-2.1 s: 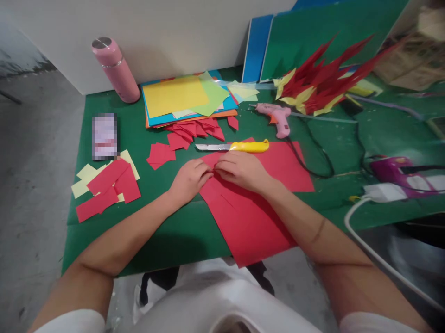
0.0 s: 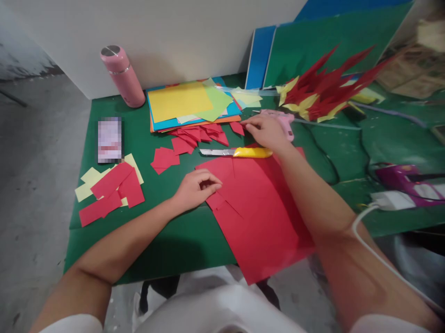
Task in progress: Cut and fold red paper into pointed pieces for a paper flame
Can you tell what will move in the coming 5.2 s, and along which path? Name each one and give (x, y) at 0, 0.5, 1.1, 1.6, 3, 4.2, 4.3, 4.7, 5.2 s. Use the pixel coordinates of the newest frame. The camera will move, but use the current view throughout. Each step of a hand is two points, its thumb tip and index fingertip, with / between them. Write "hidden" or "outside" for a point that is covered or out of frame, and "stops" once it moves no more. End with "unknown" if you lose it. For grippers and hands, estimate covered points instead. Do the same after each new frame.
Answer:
red paper strip: (222, 200) (222, 197) (218, 181) (222, 176) (216, 181) stops
left hand: (221, 184)/(220, 186) (226, 200)/(234, 196) (221, 193)/(217, 167) (221, 201)/(219, 167) (210, 181)/(211, 175) (210, 177)/(212, 173) stops
right hand: (246, 126)/(239, 124) (243, 128)/(238, 126) (220, 190)/(208, 165) (222, 182)/(210, 162) (220, 177)/(222, 178) (220, 171)/(220, 169) stops

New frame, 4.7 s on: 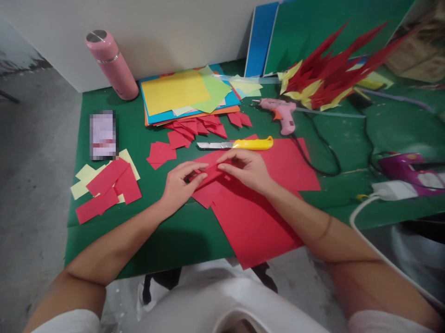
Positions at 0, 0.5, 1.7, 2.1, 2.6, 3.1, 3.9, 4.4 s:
left hand: (208, 172)/(210, 167) (205, 172)/(211, 169) (207, 178)/(212, 178) (209, 180)/(212, 181) (209, 180)/(209, 186) (208, 180)/(211, 184) stops
right hand: (217, 166)/(218, 164) (217, 166)/(218, 164) (215, 164)/(212, 152) (215, 164)/(214, 156) (215, 165)/(213, 156) (214, 165)/(214, 158) (211, 178)/(211, 162) (223, 164)/(223, 153)

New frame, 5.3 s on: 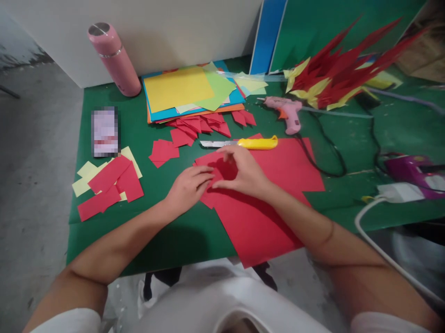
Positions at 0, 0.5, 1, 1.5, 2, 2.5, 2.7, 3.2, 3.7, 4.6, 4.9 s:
red paper strip: (219, 170) (213, 170) (214, 168) (212, 167) (216, 163) (215, 164) (214, 164) (213, 164) (212, 164) (211, 167) (208, 168)
left hand: (210, 178)/(215, 177) (208, 170)/(211, 161) (211, 173)/(213, 161) (205, 170)/(211, 162) (203, 170)/(212, 165) (203, 176)/(216, 165) (205, 177)/(215, 164) (205, 174)/(215, 164) (205, 175)/(214, 164) (207, 176)/(211, 173) (208, 183)/(205, 185)
right hand: (209, 188)/(214, 155) (215, 172)/(210, 159) (213, 170)/(211, 162) (216, 167)/(213, 159) (213, 180)/(213, 178) (213, 176)/(213, 178) (212, 174)/(215, 176) (213, 173)/(217, 175) stops

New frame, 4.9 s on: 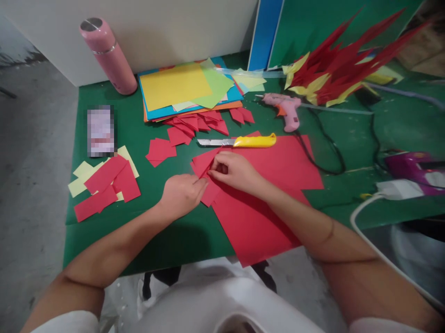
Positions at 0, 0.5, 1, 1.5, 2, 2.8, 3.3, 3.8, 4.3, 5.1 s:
red paper strip: (206, 166) (205, 168) (205, 168) (205, 168) (205, 169) (212, 170) (220, 174) (220, 176) (218, 179) (217, 181)
left hand: (205, 182)/(203, 184) (209, 191)/(206, 181) (208, 195)/(204, 181) (206, 196)/(201, 180) (206, 196)/(202, 180) (207, 189)/(206, 174) (209, 183)/(213, 176) (206, 179)/(212, 175) stops
right hand: (211, 171)/(217, 173) (212, 170)/(217, 173) (211, 171)/(217, 174) (211, 170)/(217, 173) (211, 172)/(214, 174) (217, 163)/(212, 166) (219, 164)/(214, 159) (217, 160)/(212, 163) (215, 164)/(213, 167) (218, 168)/(211, 170)

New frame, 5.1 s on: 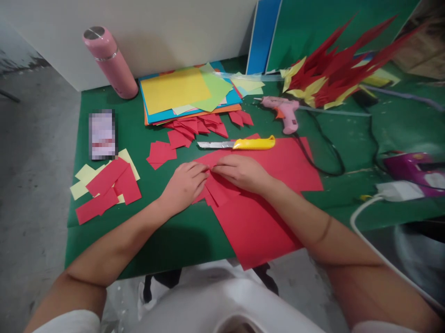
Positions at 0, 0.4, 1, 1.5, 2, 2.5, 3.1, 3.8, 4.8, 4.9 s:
right hand: (218, 170)/(211, 172) (219, 171)/(210, 173) (217, 172)/(210, 174) (219, 173)/(213, 176) (220, 175)/(213, 177) (221, 169)/(211, 171) (227, 166)/(216, 171) (214, 173)/(217, 170) (217, 170)/(215, 171) (217, 170)/(216, 172)

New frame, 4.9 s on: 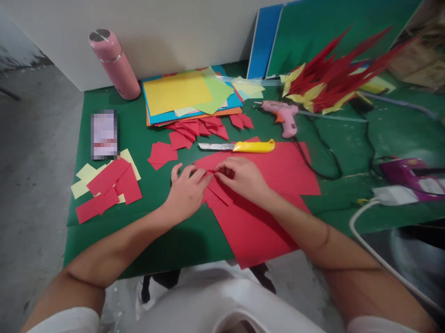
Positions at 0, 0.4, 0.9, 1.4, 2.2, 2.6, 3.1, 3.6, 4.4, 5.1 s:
red paper strip: (218, 184) (217, 185) (217, 186) (217, 186) (217, 186) (216, 186) (217, 186) (216, 186) (217, 185) (214, 176)
left hand: (200, 185)/(213, 178) (202, 183)/(212, 177) (204, 182)/(211, 178) (203, 182)/(211, 178) (204, 182)/(211, 178) (203, 180)/(209, 178) (203, 180)/(210, 179) (202, 181)/(211, 178) (204, 181)/(211, 176) (206, 179)/(201, 180)
right hand: (217, 171)/(216, 174) (216, 176)/(213, 178) (215, 176)/(212, 179) (216, 178)/(214, 179) (218, 179)/(215, 179) (217, 179)/(214, 179) (217, 179)/(214, 179) (218, 179)/(213, 180) (225, 182)/(226, 183) (225, 179)/(223, 164)

